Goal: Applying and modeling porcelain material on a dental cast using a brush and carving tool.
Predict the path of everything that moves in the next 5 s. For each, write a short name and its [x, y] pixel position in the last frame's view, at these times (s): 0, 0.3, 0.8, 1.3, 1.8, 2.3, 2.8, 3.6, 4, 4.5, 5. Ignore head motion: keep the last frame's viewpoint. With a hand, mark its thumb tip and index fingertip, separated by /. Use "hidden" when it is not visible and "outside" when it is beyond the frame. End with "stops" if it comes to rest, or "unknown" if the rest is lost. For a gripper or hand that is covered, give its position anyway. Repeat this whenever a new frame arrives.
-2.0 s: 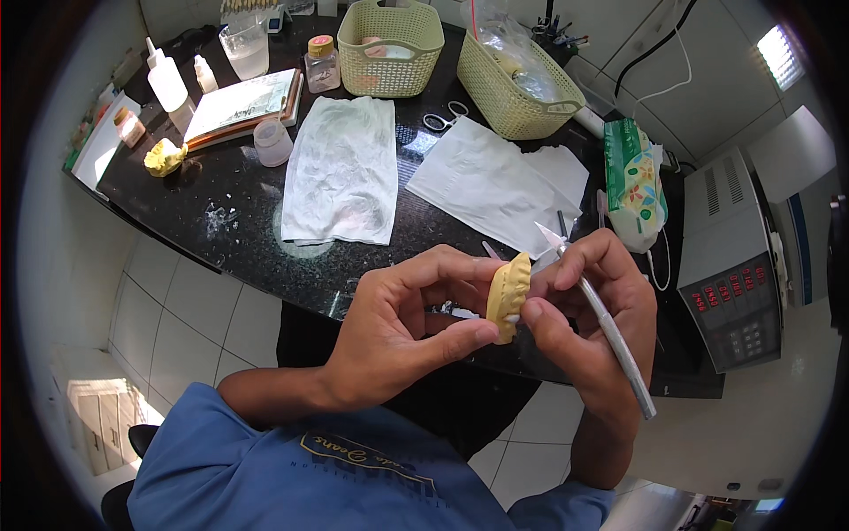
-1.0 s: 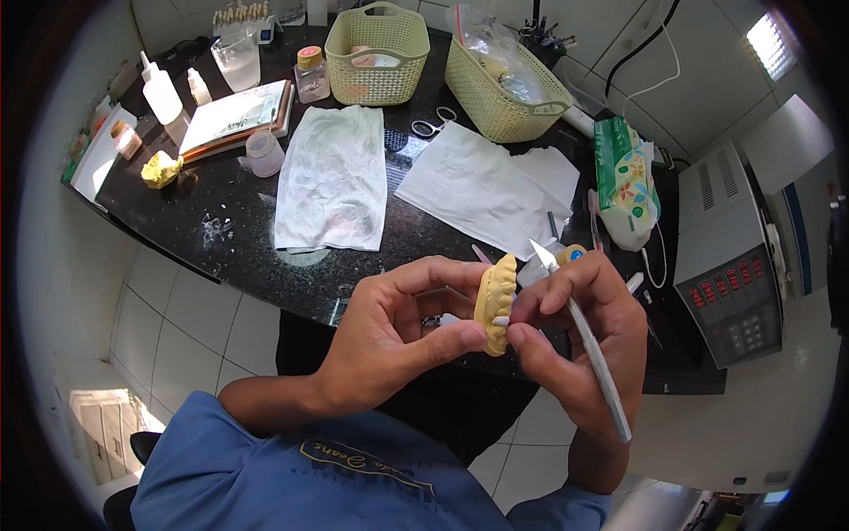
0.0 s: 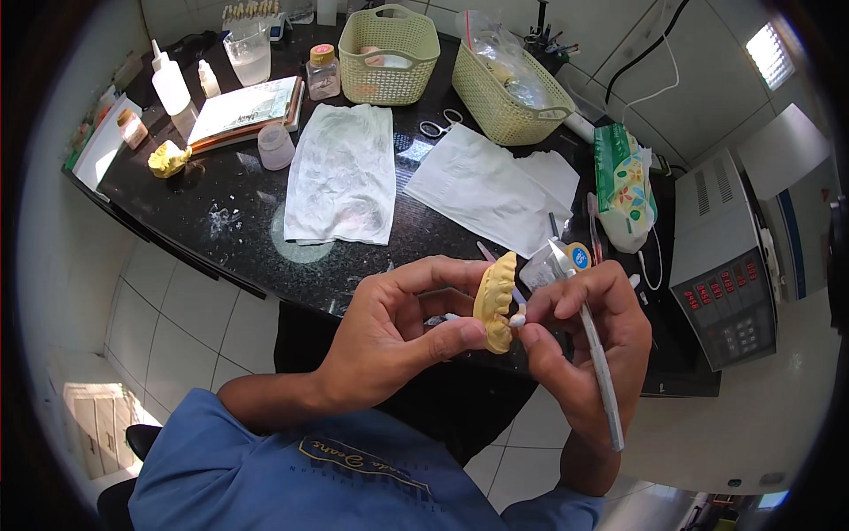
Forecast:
yellow half-arch dental cast: [495, 301] [473, 276] [382, 197] [375, 197] stops
white tooth crown on a small die: [517, 320] [542, 305] [535, 280] [499, 288] [490, 298] [371, 323] [413, 335] [420, 345] stops
metal carving knife: [593, 340] [612, 327] [606, 297] [575, 296] [574, 295] [679, 160] [537, 192] stops
black brush: [553, 226] [553, 226] [553, 226] [553, 226] [553, 226] [553, 226] [553, 226] [674, 314] [544, 370] stops
left hand: [484, 335]/[496, 269] [463, 309]/[466, 230] [369, 209]/[359, 170] [478, 282]/[498, 263] [472, 296]/[471, 277] [355, 323]/[348, 309] [390, 336]/[389, 328] [405, 344]/[396, 340] [403, 341]/[401, 333] [406, 343]/[407, 337] [410, 350]/[395, 340]
right hand: [527, 332]/[561, 308] [548, 320]/[586, 295] [544, 294]/[576, 268] [509, 301]/[550, 271] [505, 302]/[544, 264] [622, 163]/[621, 141] [604, 232]/[611, 225] [655, 311]/[665, 298] [526, 375]/[535, 352] [524, 363]/[538, 348] [524, 366]/[537, 352]

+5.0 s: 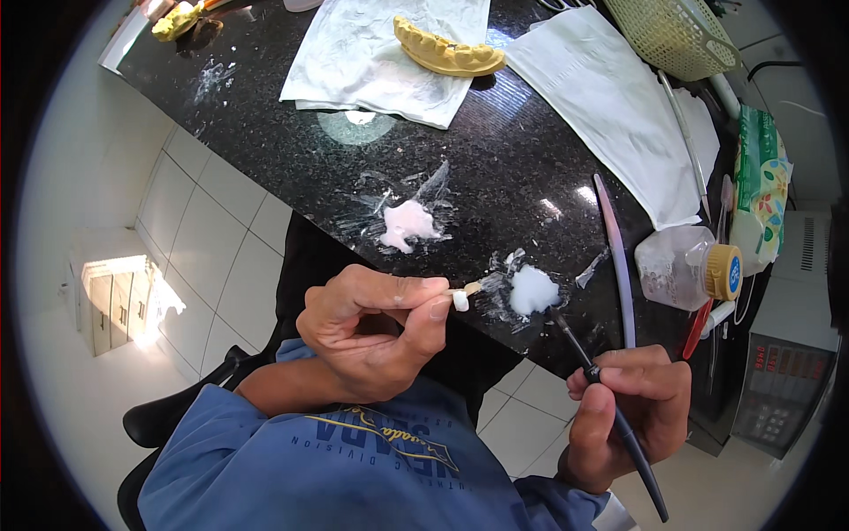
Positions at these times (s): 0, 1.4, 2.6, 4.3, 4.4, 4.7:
white tooth crown on a small die: [462, 296] [475, 310] [484, 316] [470, 320] [468, 321] [477, 316]
black brush: [614, 413] [531, 409] [522, 398] [597, 388] [593, 390] [553, 395]
left hand: [442, 305]/[424, 284] [461, 309]/[436, 289] [459, 317]/[444, 291] [424, 320]/[429, 298] [437, 323]/[430, 300] [456, 319]/[439, 297]
right hand: [590, 383]/[615, 373] [509, 426]/[559, 417] [508, 419]/[554, 408] [580, 393]/[609, 380] [579, 399]/[611, 381] [552, 437]/[587, 411]

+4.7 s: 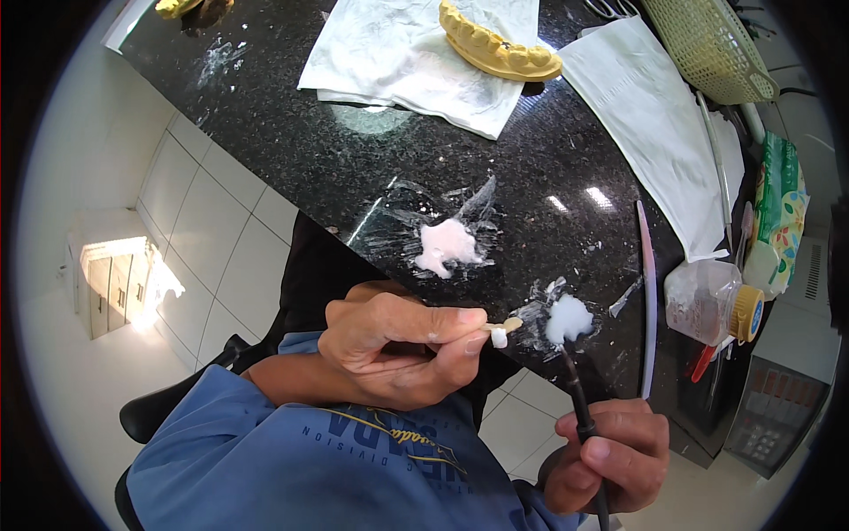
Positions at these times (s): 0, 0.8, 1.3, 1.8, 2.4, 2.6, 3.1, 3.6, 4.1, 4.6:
white tooth crown on a small die: [500, 333] [512, 327] [536, 337] [525, 327] [521, 324] [504, 319] [486, 334] [473, 344] [473, 344] [465, 350]
black brush: [588, 435] hidden hidden hidden [734, 132] hidden [627, 435] [627, 429] [639, 427] [631, 428]
left hand: [477, 335]/[461, 312] [495, 330]/[487, 311] [512, 341]/[501, 327] [503, 335]/[501, 315] [499, 323]/[492, 313] [482, 320]/[477, 305] [470, 333]/[454, 310] [450, 345]/[442, 315] [454, 344]/[455, 330] [428, 320]/[446, 326]

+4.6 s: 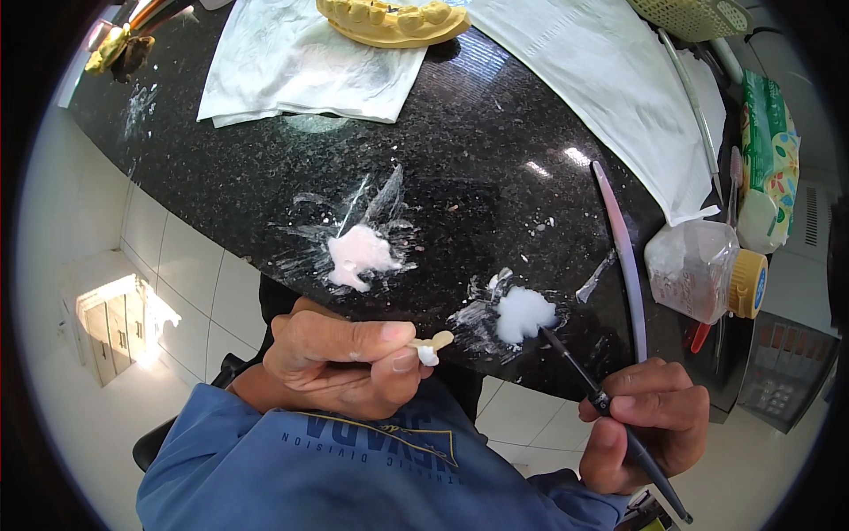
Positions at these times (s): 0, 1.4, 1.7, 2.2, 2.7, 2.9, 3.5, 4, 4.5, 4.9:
white tooth crown on a small die: [430, 350] [460, 337] stops
black brush: [618, 423] [534, 440] [528, 437] stops
left hand: [385, 325]/[407, 328] [432, 325]/[426, 305] [429, 329]/[422, 308] [433, 321]/[422, 299] [435, 326]/[423, 304] [438, 324]/[423, 303] [440, 326]/[422, 307] [438, 325]/[420, 307] [441, 327]/[419, 310] [442, 330]/[417, 315]
right hand: [583, 426]/[631, 400] [512, 452]/[559, 451] [507, 447]/[545, 452] [504, 447]/[542, 449] [506, 447]/[546, 450] [502, 447]/[541, 450] [506, 444]/[537, 448] [507, 449]/[546, 450] [506, 448]/[541, 449] [504, 448]/[539, 451]

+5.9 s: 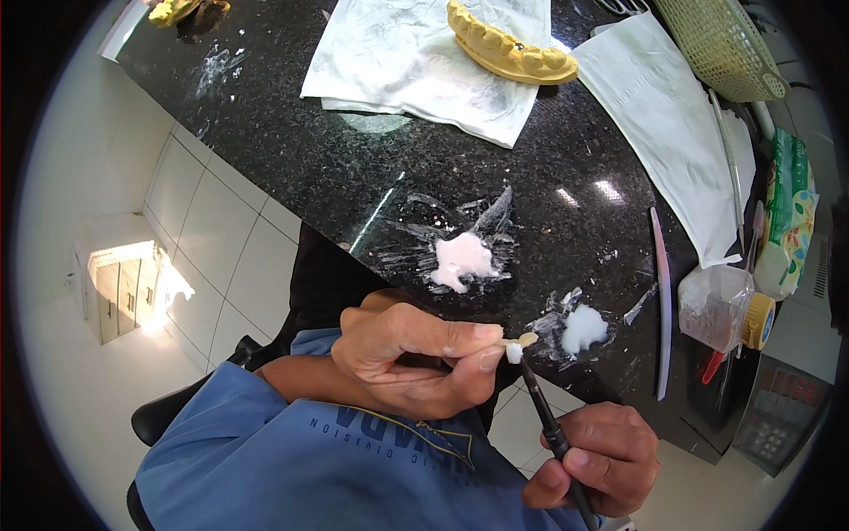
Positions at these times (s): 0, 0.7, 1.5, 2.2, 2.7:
white tooth crown on a small die: [516, 349] [516, 351] [522, 335] [544, 353] [540, 339]
left hand: [496, 344]/[477, 326] [494, 345]/[478, 326] [510, 340]/[496, 322] [520, 357]/[514, 341] [514, 338]/[512, 325]

